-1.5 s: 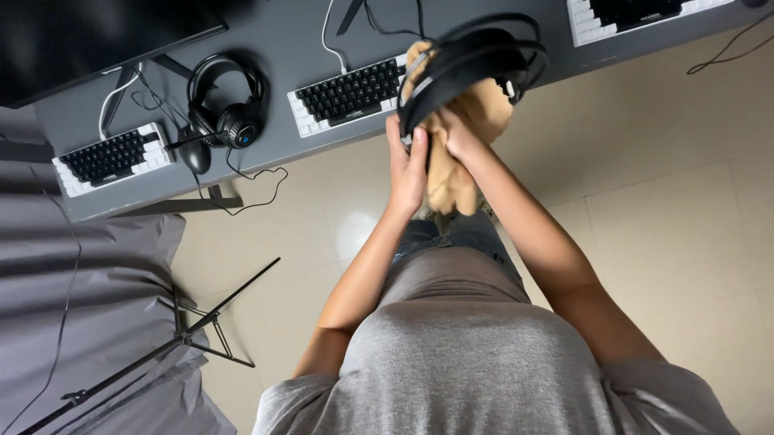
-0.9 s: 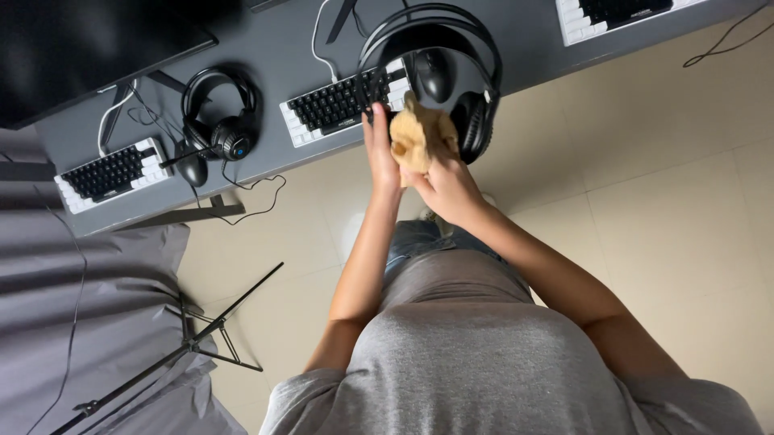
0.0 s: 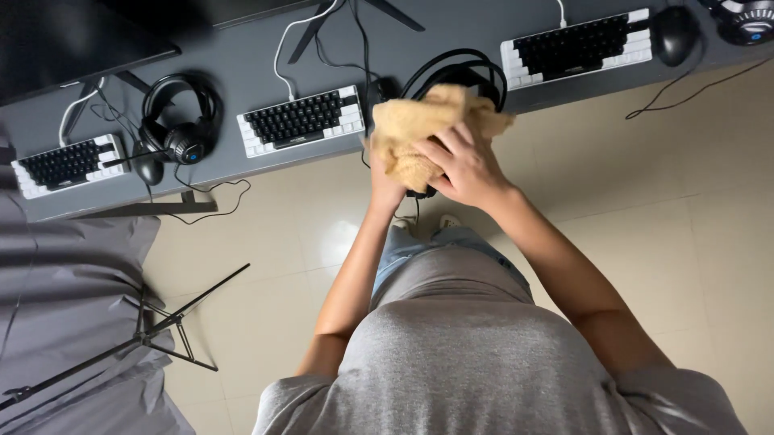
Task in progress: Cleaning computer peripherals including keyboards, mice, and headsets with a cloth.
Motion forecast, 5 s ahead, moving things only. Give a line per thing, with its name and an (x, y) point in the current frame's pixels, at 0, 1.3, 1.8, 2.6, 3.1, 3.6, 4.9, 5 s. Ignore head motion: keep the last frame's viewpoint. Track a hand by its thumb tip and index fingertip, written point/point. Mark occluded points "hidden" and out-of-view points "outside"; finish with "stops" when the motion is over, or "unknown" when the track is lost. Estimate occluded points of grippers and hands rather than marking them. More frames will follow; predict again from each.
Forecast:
black over-ear headset: (450, 103) (421, 137) (412, 145) (397, 139) (414, 121) (438, 111) (410, 52) (415, 45)
tan cleaning cloth: (426, 130) (405, 126) (418, 138) (474, 123) (423, 168) (469, 129) (479, 133) (475, 144)
left hand: (422, 146)/(409, 126) (422, 163)/(402, 128) (421, 158)/(397, 146) (387, 140)/(369, 130) (420, 146)/(396, 118) (434, 150)/(413, 123) (448, 78)/(418, 69) (454, 72)/(424, 56)
right hand: (424, 164)/(420, 134) (425, 150)/(407, 118) (440, 127)/(433, 128) (485, 121)/(473, 107) (434, 151)/(417, 142) (496, 94)/(481, 88) (473, 122)/(472, 111) (473, 123)/(470, 112)

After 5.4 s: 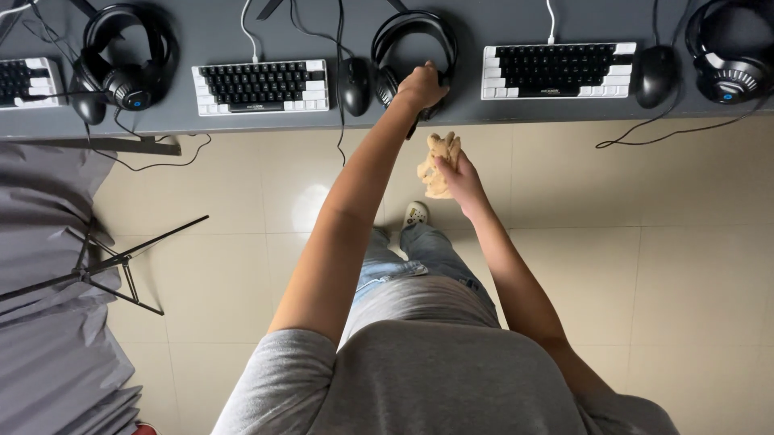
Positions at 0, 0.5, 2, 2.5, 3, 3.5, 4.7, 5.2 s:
black over-ear headset: (414, 63) (452, 64) (452, 64) (452, 64) hidden hidden hidden hidden
tan cleaning cloth: (439, 164) (403, 172) (172, 295) (144, 255) (291, 168) (351, 156) (357, 104) (387, 92)
white keyboard cable: (12, 11) (12, 11) (12, 11) (12, 11) (12, 11) (288, 68) (333, 121) (344, 117)
left hand: (446, 89)/(429, 62) (380, 146)/(387, 130) (161, 287)/(170, 279) (136, 253)/(133, 246) (292, 184)/(287, 170) (302, 115)/(298, 109) (329, 133)/(327, 132) (332, 142)/(332, 142)
right hand: (437, 158)/(438, 146) (408, 179)/(399, 154) (180, 335)/(161, 318) (220, 245)/(214, 240) (326, 162)/(303, 162) (368, 158)/(361, 147) (366, 100)/(361, 95) (388, 83)/(388, 76)

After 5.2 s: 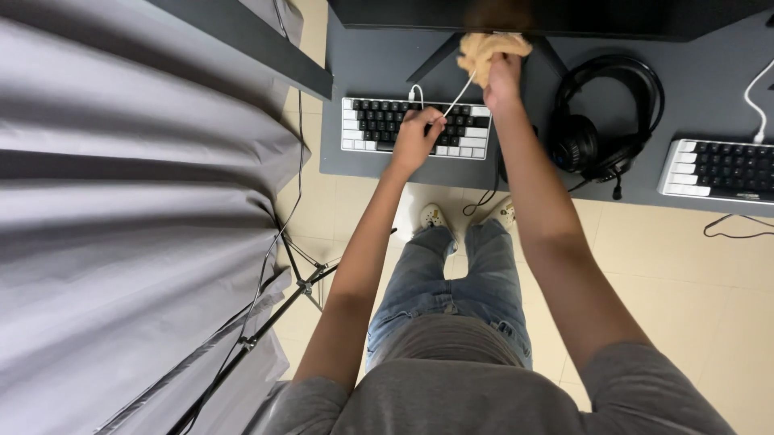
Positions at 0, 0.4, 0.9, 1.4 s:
tan cleaning cloth: (490, 53) (434, 90) (428, 68) (411, 76)
white keyboard cable: (461, 93) (461, 64) (482, 49) (427, 25)
left hand: (441, 120)/(441, 120) (418, 90)/(402, 75) (485, 52)/(481, 48) (388, 65)/(378, 49)
right hand: (493, 42)/(492, 34) (439, 97)/(435, 87) (424, 96)/(425, 84) (412, 79)/(423, 65)

